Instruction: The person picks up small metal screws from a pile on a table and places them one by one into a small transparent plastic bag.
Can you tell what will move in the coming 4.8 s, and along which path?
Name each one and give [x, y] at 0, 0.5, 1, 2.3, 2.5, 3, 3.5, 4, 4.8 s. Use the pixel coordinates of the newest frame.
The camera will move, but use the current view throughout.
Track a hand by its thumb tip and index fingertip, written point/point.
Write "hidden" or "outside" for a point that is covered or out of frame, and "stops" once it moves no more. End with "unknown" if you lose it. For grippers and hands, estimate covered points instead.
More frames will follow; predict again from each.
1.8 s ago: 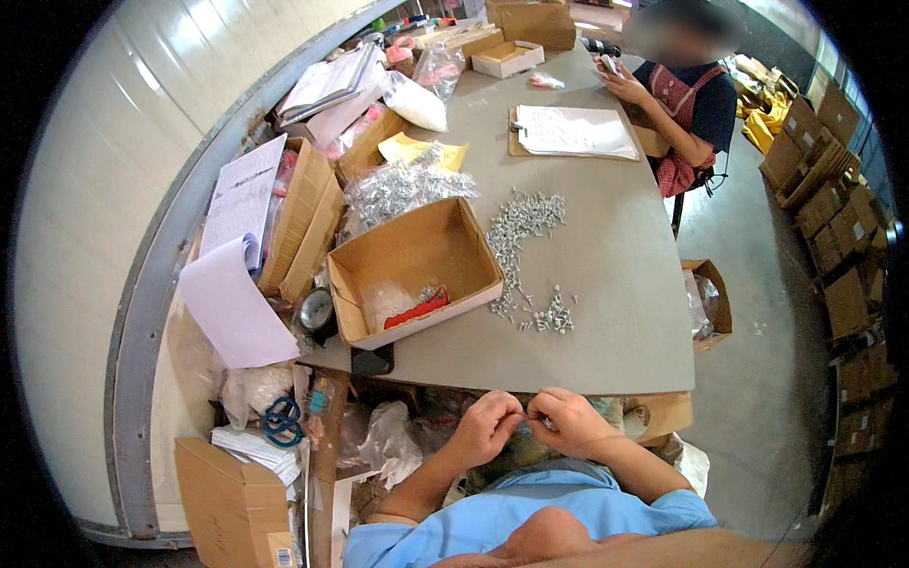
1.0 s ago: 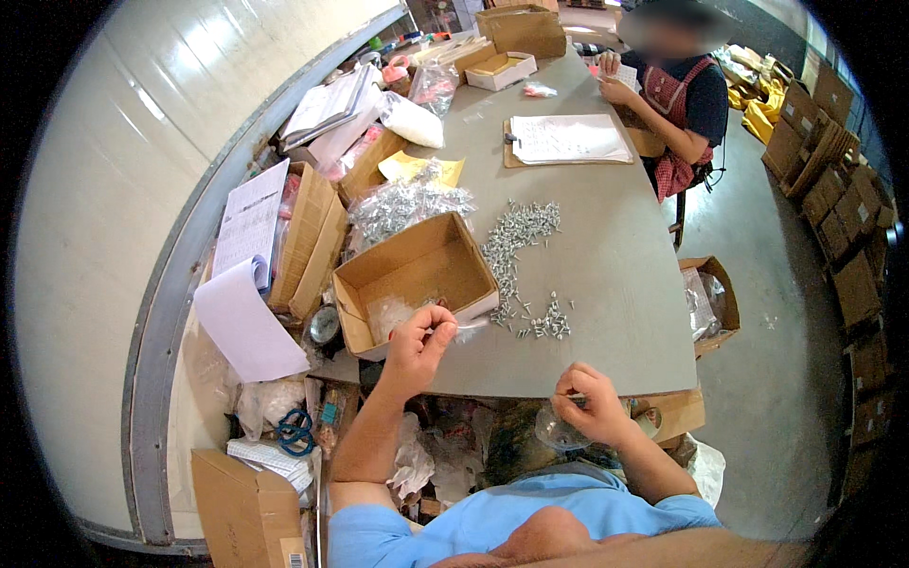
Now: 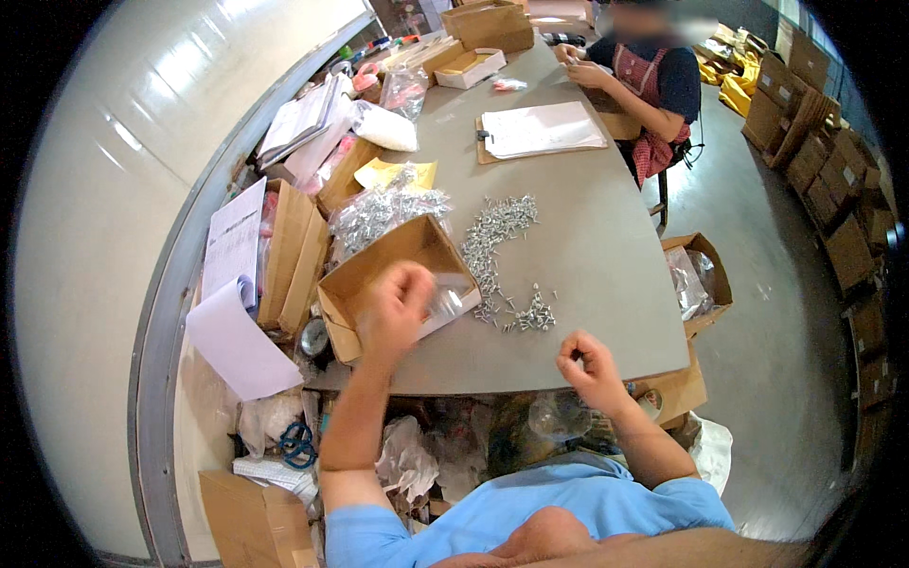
small clear plastic bag: hidden hidden [377, 309] [548, 442] [560, 445] [571, 441] stops
left hand: [426, 276]/[426, 280] [374, 319]/[368, 309] [366, 293]/[367, 289] [548, 451]/[543, 451] [576, 451]/[571, 438] [587, 447]/[579, 437] [587, 445]/[578, 434] stops
right hand: [559, 364]/[567, 363] [565, 361]/[570, 358] [573, 320]/[563, 294] [563, 353]/[564, 335] [567, 354]/[566, 338] [567, 394]/[563, 383] [557, 356]/[560, 348] [562, 345]/[562, 339] [647, 295]/[646, 282]

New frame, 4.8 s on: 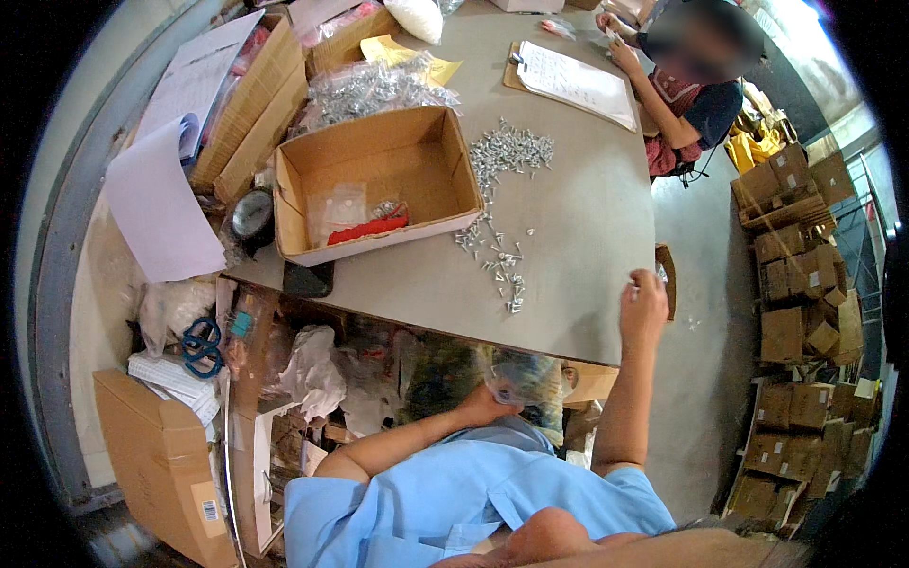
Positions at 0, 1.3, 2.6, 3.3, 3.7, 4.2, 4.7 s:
small clear plastic bag: [506, 398] [505, 400] [508, 397] [504, 400] [498, 391] [456, 383] [486, 381]
left hand: [524, 412]/[516, 393] [525, 413]/[517, 391] [523, 412]/[513, 394] [522, 408]/[512, 398] [514, 401]/[508, 393] [474, 409]/[479, 367] [484, 376]/[478, 372]
right hand: [630, 286]/[634, 274] [518, 324]/[521, 314] [521, 268]/[523, 260] [509, 358]/[512, 349] [512, 354]/[513, 347] [475, 403]/[475, 395] [494, 385]/[498, 377]

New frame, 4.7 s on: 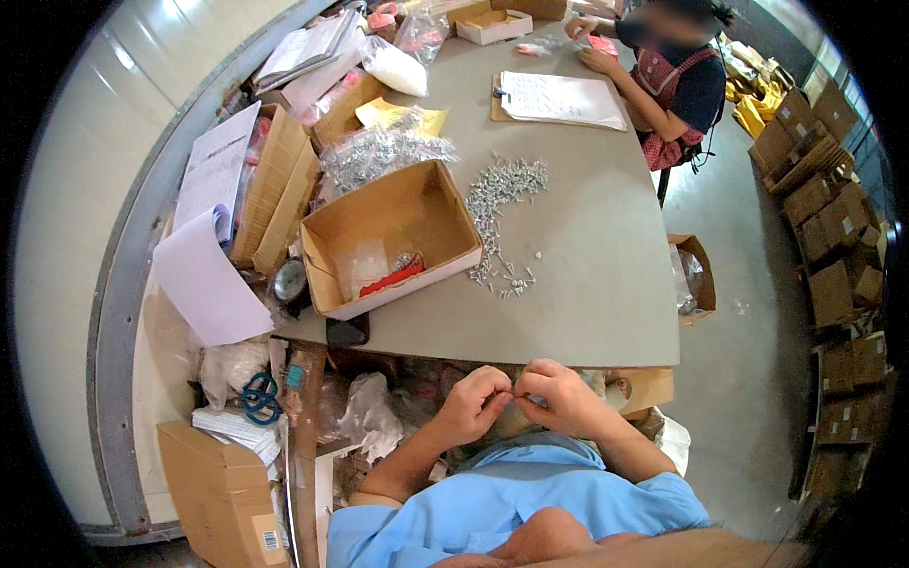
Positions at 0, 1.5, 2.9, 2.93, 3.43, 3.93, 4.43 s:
small clear plastic bag: hidden [392, 250] [545, 418] [545, 418] [547, 415] stops
left hand: [510, 395]/[506, 392] [382, 252]/[384, 247] [557, 430]/[552, 421] [557, 428]/[551, 420] [560, 421]/[554, 411] stops
right hand: [521, 402]/[523, 394] [557, 299]/[549, 274] [563, 335]/[560, 324] [562, 339]/[559, 329] [530, 330]/[527, 313] [499, 308]/[499, 297] [512, 323]/[517, 311]

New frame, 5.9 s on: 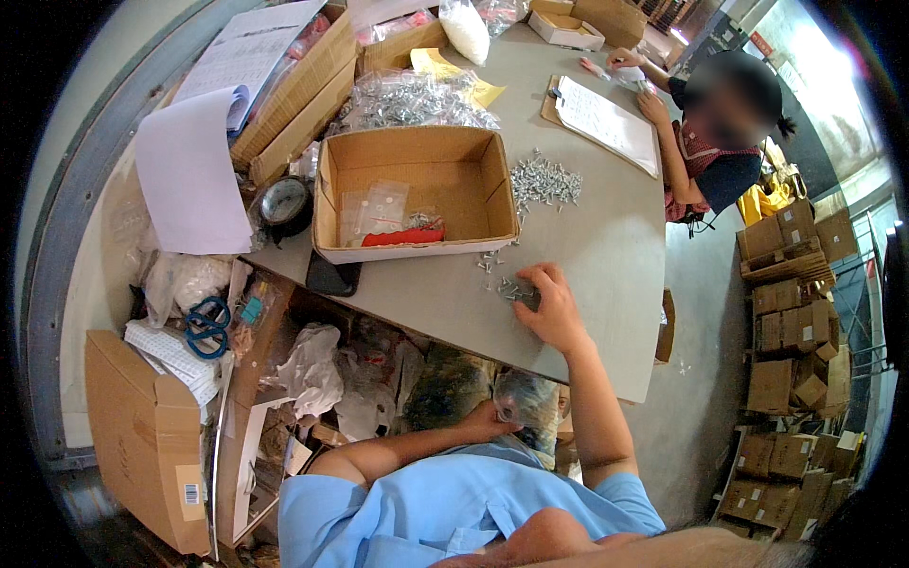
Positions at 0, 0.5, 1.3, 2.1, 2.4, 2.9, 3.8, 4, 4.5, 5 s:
small clear plastic bag: [507, 413] [506, 413] [496, 408] [496, 392] [497, 394] [508, 395] [526, 383] stops
left hand: [520, 429]/[516, 418] [518, 428]/[512, 420] [514, 419]/[504, 410] [489, 391]/[488, 378] [497, 385]/[488, 382] [511, 384]/[498, 377] [526, 385]/[504, 378] [520, 381]/[515, 363] [519, 375]/[502, 348] [514, 374]/[507, 350]
right hand: [522, 303]/[524, 275] [523, 305]/[521, 289] [535, 383]/[536, 377] [504, 398]/[508, 388] [506, 395]/[510, 387] [515, 394]/[522, 387] [534, 385]/[539, 361] [536, 382]/[541, 360] [539, 380]/[547, 363] [544, 381]/[551, 372]

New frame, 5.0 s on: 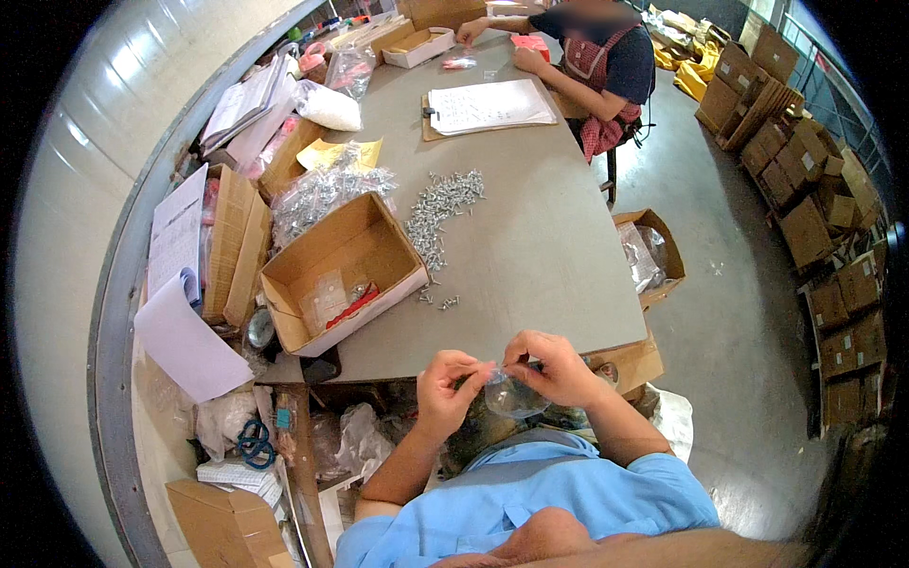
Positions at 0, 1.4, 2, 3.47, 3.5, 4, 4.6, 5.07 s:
small clear plastic bag: hidden hidden [350, 292] [497, 415] [502, 417] [528, 411] stops
pile of small metal screws: [440, 206] [440, 206] [438, 211] [441, 239] stops
left hand: [487, 376]/[467, 360] [318, 267]/[314, 251] [335, 300]/[335, 288] [493, 427]/[482, 433] [498, 428]/[489, 431] [541, 417]/[536, 414] [544, 416]/[537, 408] [546, 418]/[539, 407]
right hand: [512, 371]/[510, 361] [525, 350]/[527, 344] [445, 212]/[446, 191] [526, 336]/[522, 303] [525, 335]/[522, 304] [522, 331]/[520, 319] [524, 320]/[511, 307] [528, 315]/[519, 306]

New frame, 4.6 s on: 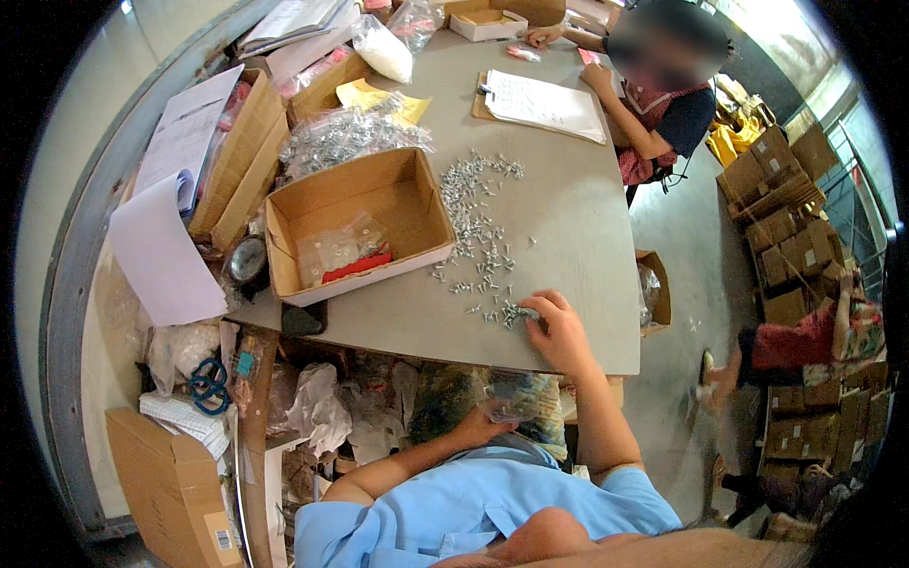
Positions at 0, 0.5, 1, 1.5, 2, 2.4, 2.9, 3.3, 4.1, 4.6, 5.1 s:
small clear plastic bag: [501, 413] [502, 415] [502, 415] [503, 415] [505, 415] [503, 415] [500, 416] [494, 409] [472, 399] [456, 373] hidden
left hand: [516, 423]/[509, 414] [517, 425]/[511, 412] [518, 426]/[512, 411] [517, 426]/[511, 413] [519, 427]/[513, 409] [519, 426]/[510, 406] [519, 424]/[509, 415] [505, 421]/[499, 408] [467, 393]/[462, 388] [441, 351]/[434, 354] [351, 227]/[344, 215]
right hand: [531, 326]/[522, 310] [534, 322]/[528, 310] [519, 325]/[513, 316] [514, 366]/[510, 359] [507, 351]/[505, 339] [486, 315]/[485, 300] [508, 383]/[508, 377] [503, 375]/[505, 368] [481, 402]/[484, 389] [498, 395]/[501, 385] [523, 330]/[526, 311]

